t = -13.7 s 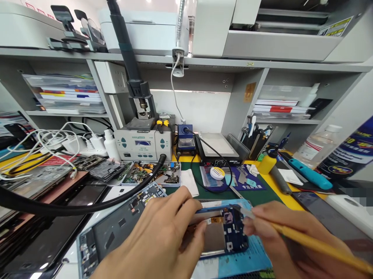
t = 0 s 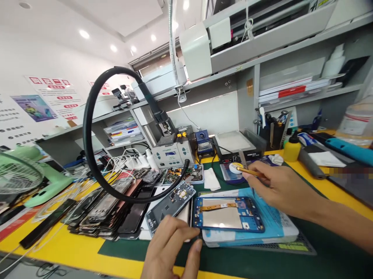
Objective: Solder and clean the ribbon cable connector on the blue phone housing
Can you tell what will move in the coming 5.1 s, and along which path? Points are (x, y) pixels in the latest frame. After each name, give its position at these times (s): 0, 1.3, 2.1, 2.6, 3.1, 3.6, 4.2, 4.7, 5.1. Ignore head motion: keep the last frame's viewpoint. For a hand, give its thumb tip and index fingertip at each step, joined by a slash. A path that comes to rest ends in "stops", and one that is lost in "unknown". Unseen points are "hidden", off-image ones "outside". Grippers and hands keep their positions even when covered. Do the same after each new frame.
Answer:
blue phone housing: (226, 214) (226, 214) (226, 214) (226, 214) (226, 214) (230, 217) (236, 218) (240, 208) (238, 208)
gold-handled craft knife: (249, 172) (259, 170) (255, 173) (265, 161) (268, 156) (292, 137) (290, 141) (287, 140) (256, 165)
metal tweezers: (243, 160) (212, 173) (210, 177) (213, 172) (239, 170) (267, 165) (269, 163) (267, 167) (239, 189)
left hand: (199, 230)/(207, 228) (223, 182)/(224, 187) (222, 184)/(224, 183) (207, 183)/(206, 191) (242, 175)/(235, 186) (240, 236)/(224, 206) (215, 226)/(231, 193) (231, 236)/(225, 195) (245, 209)/(230, 203)
right hand: (244, 176)/(252, 181) (238, 172)/(246, 191) (237, 174)/(248, 191) (249, 158)/(253, 176) (251, 155)/(239, 164) (270, 138)/(263, 147) (266, 141)/(261, 150) (263, 143)/(260, 156) (238, 163)/(234, 178)

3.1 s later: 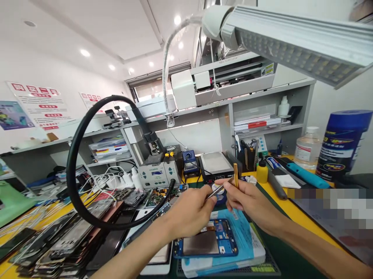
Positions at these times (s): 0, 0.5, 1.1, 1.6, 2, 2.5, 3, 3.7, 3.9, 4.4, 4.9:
blue phone housing: (205, 239) (209, 241) (215, 241) (219, 230) stops
gold-handled craft knife: (236, 180) (254, 163) (253, 167) (250, 166) (226, 188) (229, 195) (227, 210) (232, 219) (232, 220) (235, 225) (236, 226)
metal tweezers: (214, 192) (238, 187) (239, 185) (237, 189) (213, 210) (185, 213) (179, 222) (181, 226) stops
left hand: (217, 197)/(211, 208) (214, 260)/(203, 228) (193, 251)/(210, 214) (207, 261)/(204, 217) (218, 230)/(207, 225) (201, 228)/(199, 242) (195, 234)/(199, 240) (198, 240)/(204, 242) stops
right hand: (223, 179)/(215, 186) (239, 163)/(235, 170) (236, 166)/(233, 173) (233, 168)/(232, 179) (212, 187)/(210, 200) (215, 189)/(211, 208) (210, 225)/(220, 230) (211, 235)/(218, 240) (211, 237)/(219, 242) (212, 239)/(218, 246) (214, 240)/(217, 247)

